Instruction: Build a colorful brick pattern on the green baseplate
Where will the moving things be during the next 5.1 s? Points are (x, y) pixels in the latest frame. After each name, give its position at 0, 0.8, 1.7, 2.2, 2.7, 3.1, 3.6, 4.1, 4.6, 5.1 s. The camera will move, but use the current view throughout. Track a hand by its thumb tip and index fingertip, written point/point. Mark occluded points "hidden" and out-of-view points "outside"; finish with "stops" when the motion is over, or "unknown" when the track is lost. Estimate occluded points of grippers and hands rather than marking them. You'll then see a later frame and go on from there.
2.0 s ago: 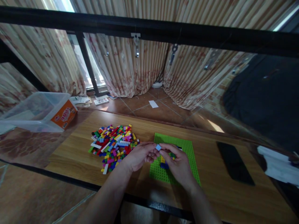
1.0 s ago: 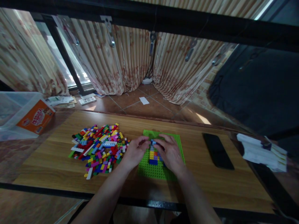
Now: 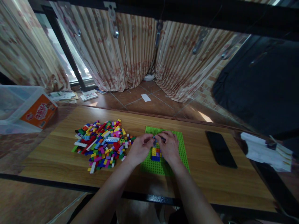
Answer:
left hand: (154, 140)/(157, 139) (152, 142)/(155, 138) (140, 140)/(148, 136) (123, 141)/(131, 135) (125, 142)/(133, 136) (134, 140)/(137, 133) (149, 142)/(149, 133) (150, 142)/(150, 133) (153, 144)/(151, 132) (152, 155)/(164, 143)
right hand: (156, 136)/(156, 136) (156, 137)/(156, 138) (142, 143)/(141, 142) unknown

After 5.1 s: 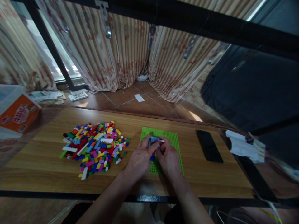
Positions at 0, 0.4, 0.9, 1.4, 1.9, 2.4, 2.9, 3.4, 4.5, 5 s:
small lime green brick: hidden hidden hidden hidden hidden hidden hidden (136, 142) (147, 139) hidden
left hand: (147, 156)/(159, 143) (150, 154)/(160, 144) (153, 152)/(160, 145) (141, 153)/(149, 137) (146, 157)/(149, 139) (133, 146)/(137, 135) (114, 144)/(117, 144) (137, 145)/(137, 145) (147, 141)/(148, 142) (147, 139)/(148, 140)
right hand: (158, 147)/(159, 139) (158, 147)/(159, 137) (159, 148)/(159, 138) (172, 142)/(172, 137) (167, 141)/(167, 137) (165, 139)/(167, 136) (161, 137)/(160, 136) (135, 147)/(135, 142) (170, 137)/(168, 135) (171, 137)/(169, 136)

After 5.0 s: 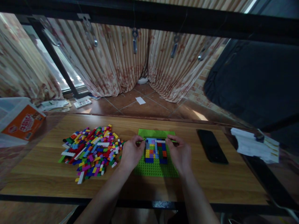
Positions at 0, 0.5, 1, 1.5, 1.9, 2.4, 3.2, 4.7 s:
left hand: (143, 142)/(144, 143) (143, 142)/(147, 141) (146, 144)/(148, 141) (145, 141)/(148, 140) (149, 139)/(152, 137) (149, 139)/(152, 140) (150, 159)/(146, 137) (144, 159)/(149, 150)
right hand: (167, 139)/(166, 137) (166, 140)/(165, 137) (167, 140)/(166, 137) (171, 139)/(169, 137) (168, 141)/(165, 138) (167, 142)/(165, 139) (158, 142)/(156, 141) (152, 145)/(150, 149)

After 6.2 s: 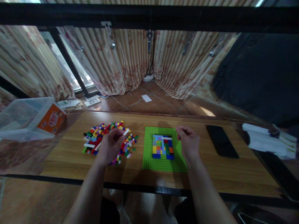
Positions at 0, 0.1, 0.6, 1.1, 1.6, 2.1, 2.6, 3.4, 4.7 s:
long white brick: (126, 133) (137, 135) (160, 144) (161, 144) (161, 144) (162, 144) (163, 146) stops
left hand: (125, 136)/(126, 136) (136, 138)/(137, 138) (158, 147)/(159, 148) (161, 148)/(160, 146) (162, 149)/(163, 145) (163, 150)/(162, 140) (163, 153)/(162, 137) (162, 152)/(159, 136) (100, 149)/(101, 146)
right hand: (176, 127)/(177, 129) (176, 127)/(177, 129) (174, 130)/(172, 130) (173, 131)/(171, 132) (173, 132)/(170, 133) (167, 135)/(166, 140) (163, 141)/(164, 144) (166, 136)/(167, 144) (170, 134)/(171, 138)

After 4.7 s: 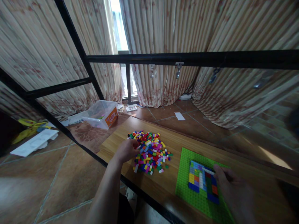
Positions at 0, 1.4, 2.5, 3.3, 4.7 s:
small light blue brick: hidden (191, 166) (199, 166) (210, 173) (206, 170)
small orange brick: hidden (188, 159) (187, 167) hidden hidden
left hand: (139, 151)/(139, 149) (193, 164)/(188, 160) (196, 170)/(190, 169) (191, 162)/(185, 159) (190, 163)/(186, 160)
right hand: (215, 166)/(214, 172) (188, 168)/(187, 167) (202, 167)/(197, 166) (214, 177)/(209, 173) (207, 166)/(203, 163)

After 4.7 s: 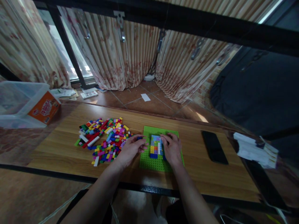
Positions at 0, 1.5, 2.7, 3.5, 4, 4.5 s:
dark blue brick: (140, 138) (142, 142) (141, 142) (146, 140) (152, 140) (149, 138)
small orange brick: hidden hidden (144, 139) (149, 139) (155, 140) (180, 134)
left hand: (148, 140)/(146, 138) (148, 135)/(148, 137) (144, 134)/(146, 136) (149, 138)/(151, 135) (155, 143)/(155, 138) (151, 140)/(149, 137)
right hand: (163, 137)/(161, 136) (169, 143)/(169, 140) (167, 138)/(167, 138) (172, 135)/(168, 134) (155, 142)/(153, 141) (181, 134)/(180, 131)

